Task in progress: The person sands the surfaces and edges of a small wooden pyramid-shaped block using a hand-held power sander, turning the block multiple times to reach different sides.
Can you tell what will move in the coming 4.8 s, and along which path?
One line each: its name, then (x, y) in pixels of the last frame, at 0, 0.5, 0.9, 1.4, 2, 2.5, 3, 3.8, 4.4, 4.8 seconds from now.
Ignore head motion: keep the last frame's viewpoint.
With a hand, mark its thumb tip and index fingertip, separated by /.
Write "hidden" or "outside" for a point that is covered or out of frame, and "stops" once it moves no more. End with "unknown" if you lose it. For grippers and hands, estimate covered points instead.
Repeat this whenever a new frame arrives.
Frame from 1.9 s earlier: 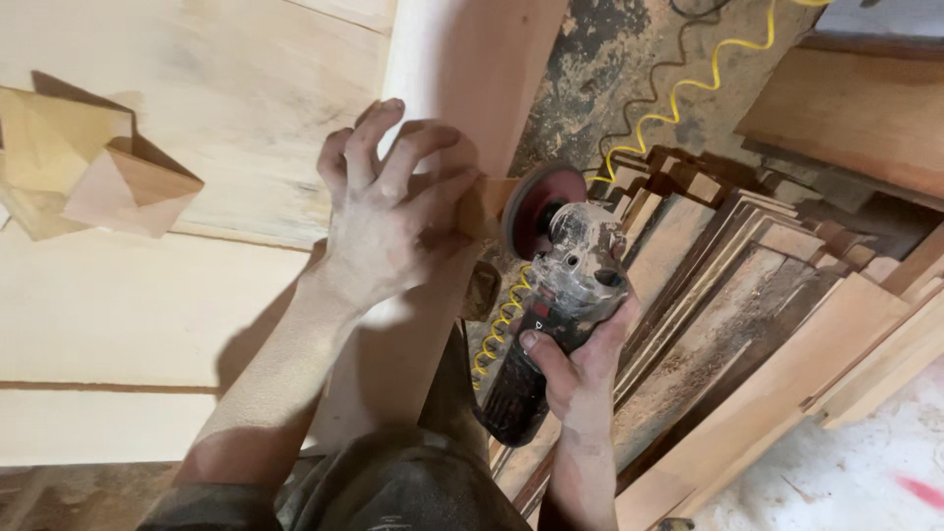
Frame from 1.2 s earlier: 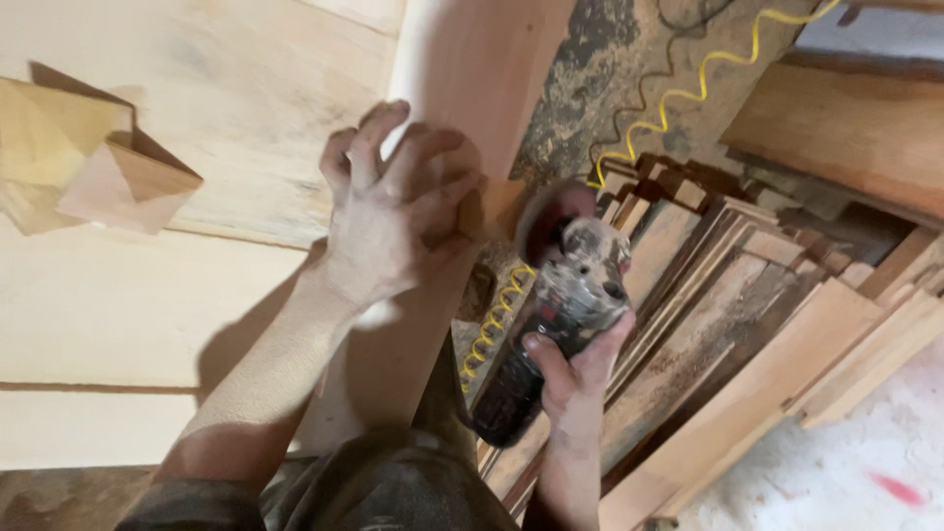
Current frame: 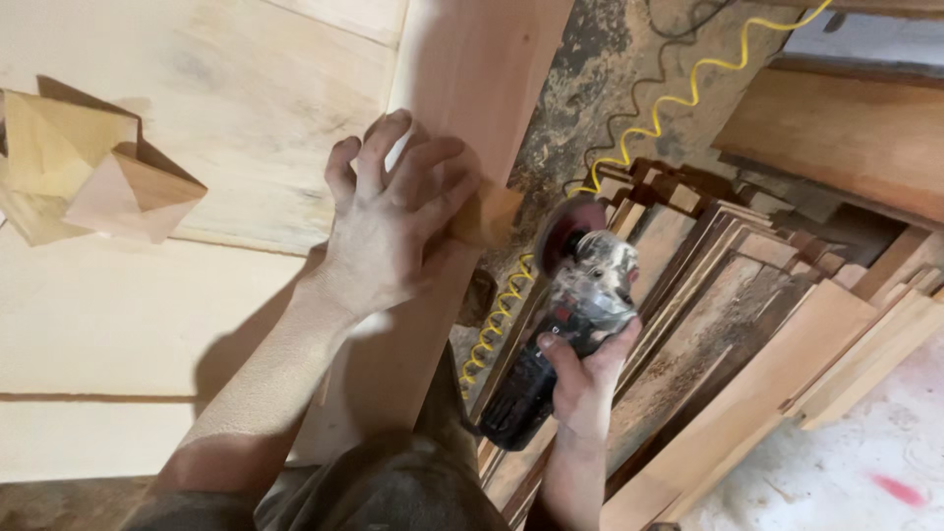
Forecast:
hand-held power sander: (572, 320) (570, 320) (562, 312) (549, 313) (541, 314) (545, 307) (559, 323) (527, 339) (523, 337) (524, 326)
tan wooden pyramid block: (487, 214) (468, 191) (475, 214) (477, 219) (475, 220) (475, 217) (480, 215) (490, 217) (476, 212) (475, 209)
left hand: (451, 243)/(469, 177) (478, 233)/(436, 175) (449, 253)/(448, 181) (454, 264)/(460, 198) (457, 249)/(458, 197) (458, 252)/(459, 196) (460, 247)/(462, 182) (459, 247)/(477, 208) (455, 242)/(469, 197) (454, 236)/(465, 197)
right hand: (549, 339)/(613, 292) (550, 340)/(612, 290) (538, 338)/(602, 276) (520, 343)/(591, 273) (514, 343)/(582, 273) (513, 339)/(583, 273) (550, 351)/(581, 293) (538, 350)/(505, 316) (535, 344)/(501, 306) (532, 335)/(503, 302)

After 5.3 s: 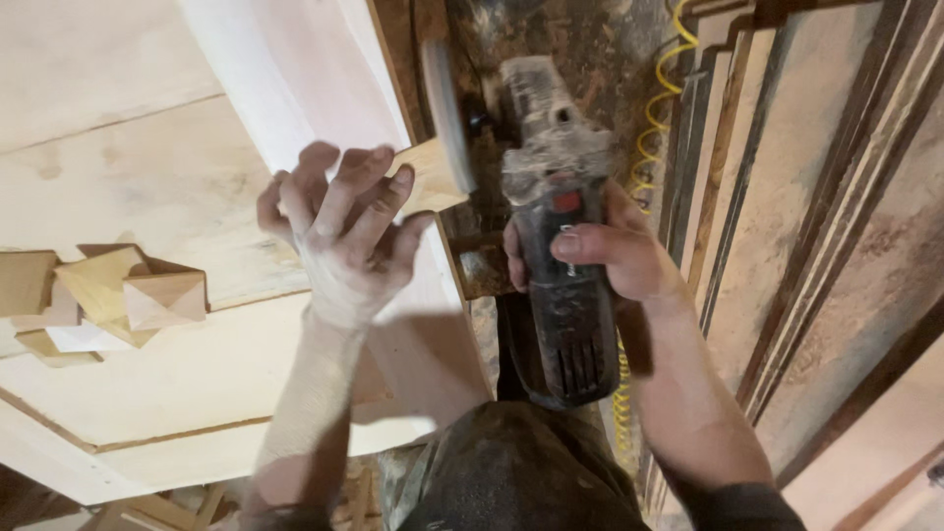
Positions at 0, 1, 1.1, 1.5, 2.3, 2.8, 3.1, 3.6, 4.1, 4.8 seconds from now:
hand-held power sander: (561, 221) (555, 290) (555, 287) (553, 279) (557, 280) (569, 279) (555, 286) (553, 264) (552, 261) (603, 255)
tan wooden pyramid block: (431, 177) (432, 185) (434, 185) (434, 188) (416, 185) (425, 194) (428, 186) (429, 191) (427, 190) (415, 194)
left hand: (430, 210)/(402, 184) (436, 233)/(416, 165) (436, 234)/(418, 168) (435, 234)/(419, 172) (448, 215)/(391, 174) (426, 238)/(409, 175) (434, 235)/(411, 179) (432, 241)/(410, 182) (434, 241)/(408, 182) (406, 206)/(371, 187)
right hand: (556, 247)/(534, 206) (559, 298)/(525, 275) (559, 294)/(528, 272) (555, 288)/(529, 268) (557, 283)/(528, 259) (574, 280)/(542, 253) (554, 292)/(524, 277) (555, 270)/(525, 250) (551, 270)/(526, 252) (607, 259)/(578, 236)

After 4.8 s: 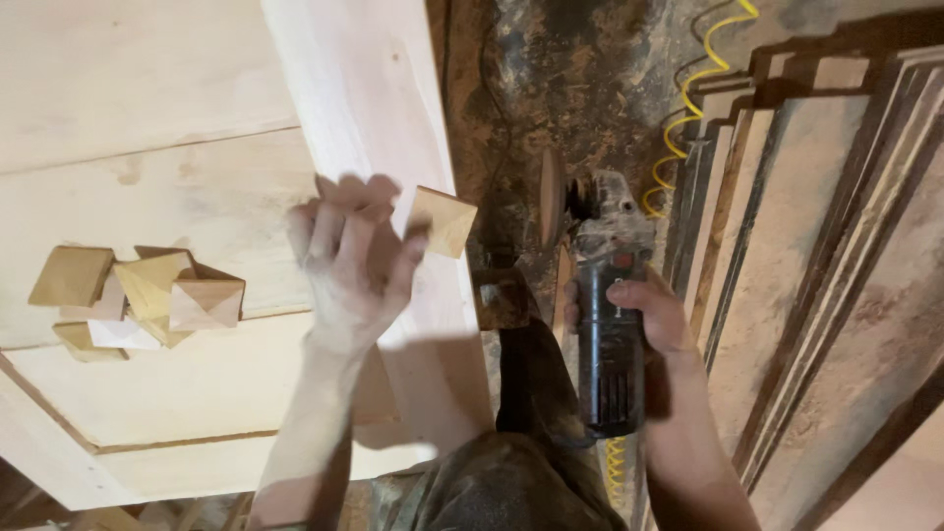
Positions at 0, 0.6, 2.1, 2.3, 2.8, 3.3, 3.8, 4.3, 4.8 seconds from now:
hand-held power sander: (608, 292) (566, 307) (614, 286) (602, 295) (566, 308) (569, 314) (610, 264) (615, 286) (619, 299)
tan wooden pyramid block: (441, 221) (457, 216) (438, 225) (443, 226) (462, 218) (459, 219) (415, 204) (365, 216) (304, 226)
left hand: (432, 231)/(402, 212) (451, 261)/(435, 198) (440, 237)/(408, 229) (441, 263)/(434, 204) (467, 263)/(448, 202) (465, 262)/(446, 201) (435, 244)/(393, 204) (361, 252)/(338, 226) (134, 17)/outside
right hand: (611, 295)/(585, 273) (567, 312)/(543, 282) (620, 294)/(586, 270) (606, 300)/(571, 268) (566, 308)/(539, 280) (570, 314)/(542, 295) (626, 272)/(580, 234) (629, 289)/(588, 264) (621, 295)/(598, 277)

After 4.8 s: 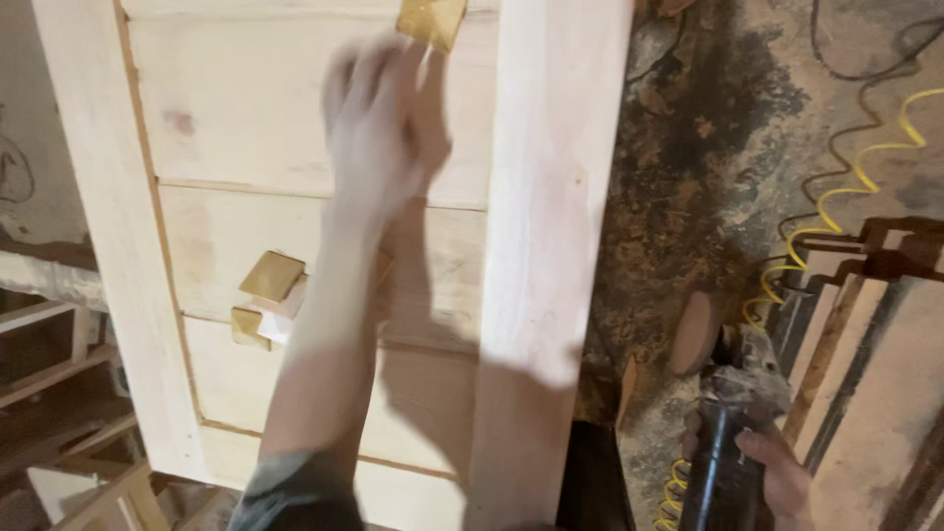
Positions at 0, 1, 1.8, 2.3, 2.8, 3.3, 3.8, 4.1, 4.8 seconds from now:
hand-held power sander: (732, 435) (735, 436) (691, 426) (682, 428) (689, 429) (764, 458) (721, 435) (681, 426) (699, 438)
tan wooden pyramid block: (483, 304) (372, 297) stops
yellow wooden pyramid block: (431, 18) (600, 330) (604, 329) (603, 330) (603, 331) (574, 313) (584, 333) stops
left hand: (417, 122)/(407, 50) (579, 360)/(577, 297) (601, 363)/(591, 303) (603, 365)/(591, 306) (607, 363)/(590, 308) (560, 318)/(542, 269) (587, 367)/(573, 317) (586, 362)/(567, 323) (586, 367)/(567, 322)
right hand: (739, 433)/(708, 404) (700, 468)/(779, 401) (663, 451)/(738, 381) (653, 452)/(733, 394) (659, 452)/(740, 400) (741, 470)/(827, 426) (690, 461)/(764, 405) (656, 457)/(727, 383) (671, 461)/(742, 397)

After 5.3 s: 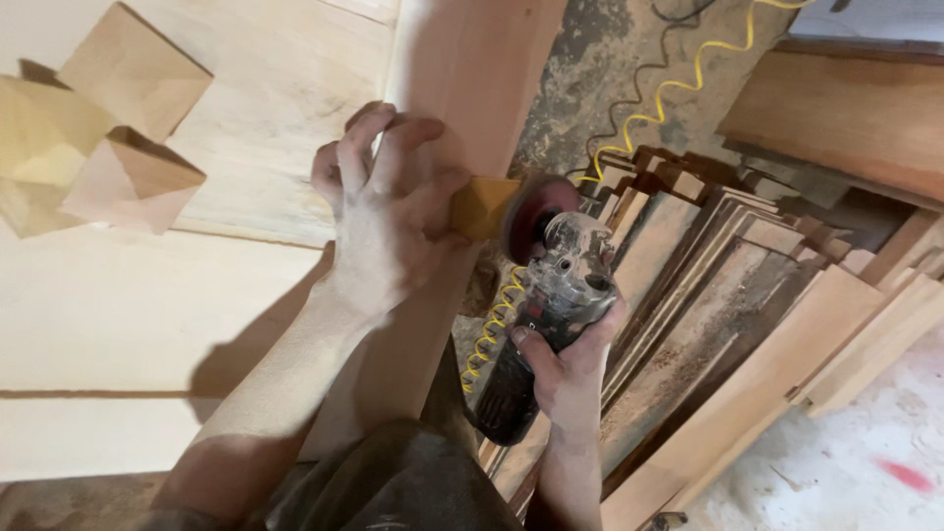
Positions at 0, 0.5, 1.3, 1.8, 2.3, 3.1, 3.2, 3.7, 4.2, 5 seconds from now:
hand-held power sander: (549, 308) (567, 314) (553, 306) (560, 307) (555, 306) (560, 311) (571, 305) (569, 306) (554, 308) (553, 311)
yellow wooden pyramid block: (482, 208) (466, 191) (482, 216) (486, 216) (481, 217) (479, 216) (472, 200) (482, 208) (478, 218) (485, 213)
left hand: (464, 245)/(460, 191) (439, 223)/(445, 135) (469, 255)/(469, 198) (467, 256)/(469, 199) (470, 253)/(471, 200) (444, 235)/(465, 198) (400, 223)/(442, 182) (470, 236)/(463, 188) (459, 258)/(467, 195) (463, 254)/(467, 192)
right hand: (520, 332)/(588, 272) (538, 334)/(603, 279) (525, 334)/(596, 266) (530, 331)/(592, 273) (525, 333)/(593, 270) (533, 327)/(595, 276) (540, 330)/(602, 280) (537, 333)/(603, 271) stops

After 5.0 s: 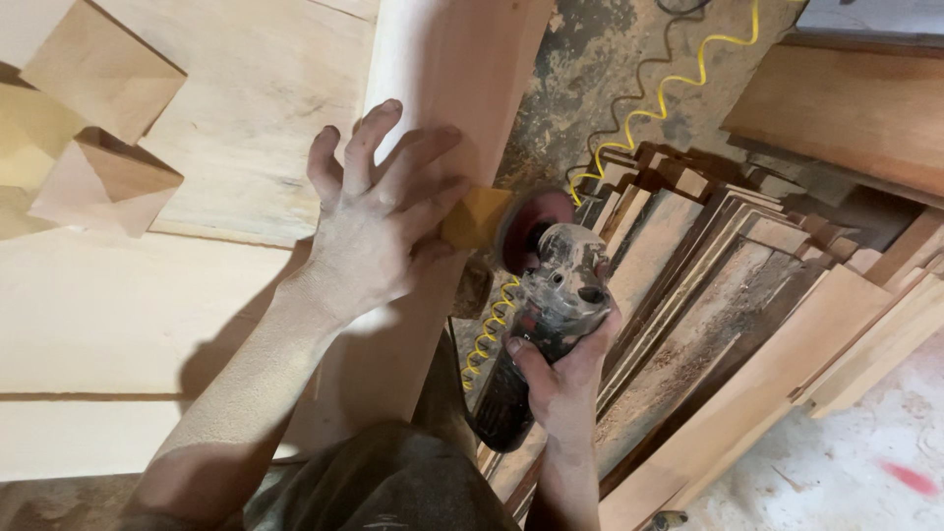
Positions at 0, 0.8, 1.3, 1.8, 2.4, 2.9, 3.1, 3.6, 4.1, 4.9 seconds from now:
hand-held power sander: (546, 317) (545, 313) (551, 338) (538, 322) (539, 324) (547, 305) (574, 276) (580, 315) (547, 319) (555, 313)
yellow wooden pyramid block: (475, 217) (477, 214) (472, 202) (474, 205) (474, 206) (472, 202) (470, 201) (453, 185) (485, 197) (485, 208)
left hand: (452, 259)/(456, 195) (451, 260)/(456, 195) (446, 234)/(454, 173) (446, 226)/(459, 165) (447, 232)/(460, 168) (444, 230)/(450, 171) (423, 224)/(450, 170) (452, 225)/(427, 147) (461, 243)/(471, 169) (459, 248)/(457, 194)
right hand: (521, 342)/(581, 284) (515, 337)/(581, 282) (561, 353)/(533, 304) (557, 330)/(518, 297) (549, 326)/(523, 290) (561, 309)/(533, 275) (593, 289)/(556, 245) (600, 322)/(553, 295) (561, 327)/(521, 311) (569, 318)/(537, 291)

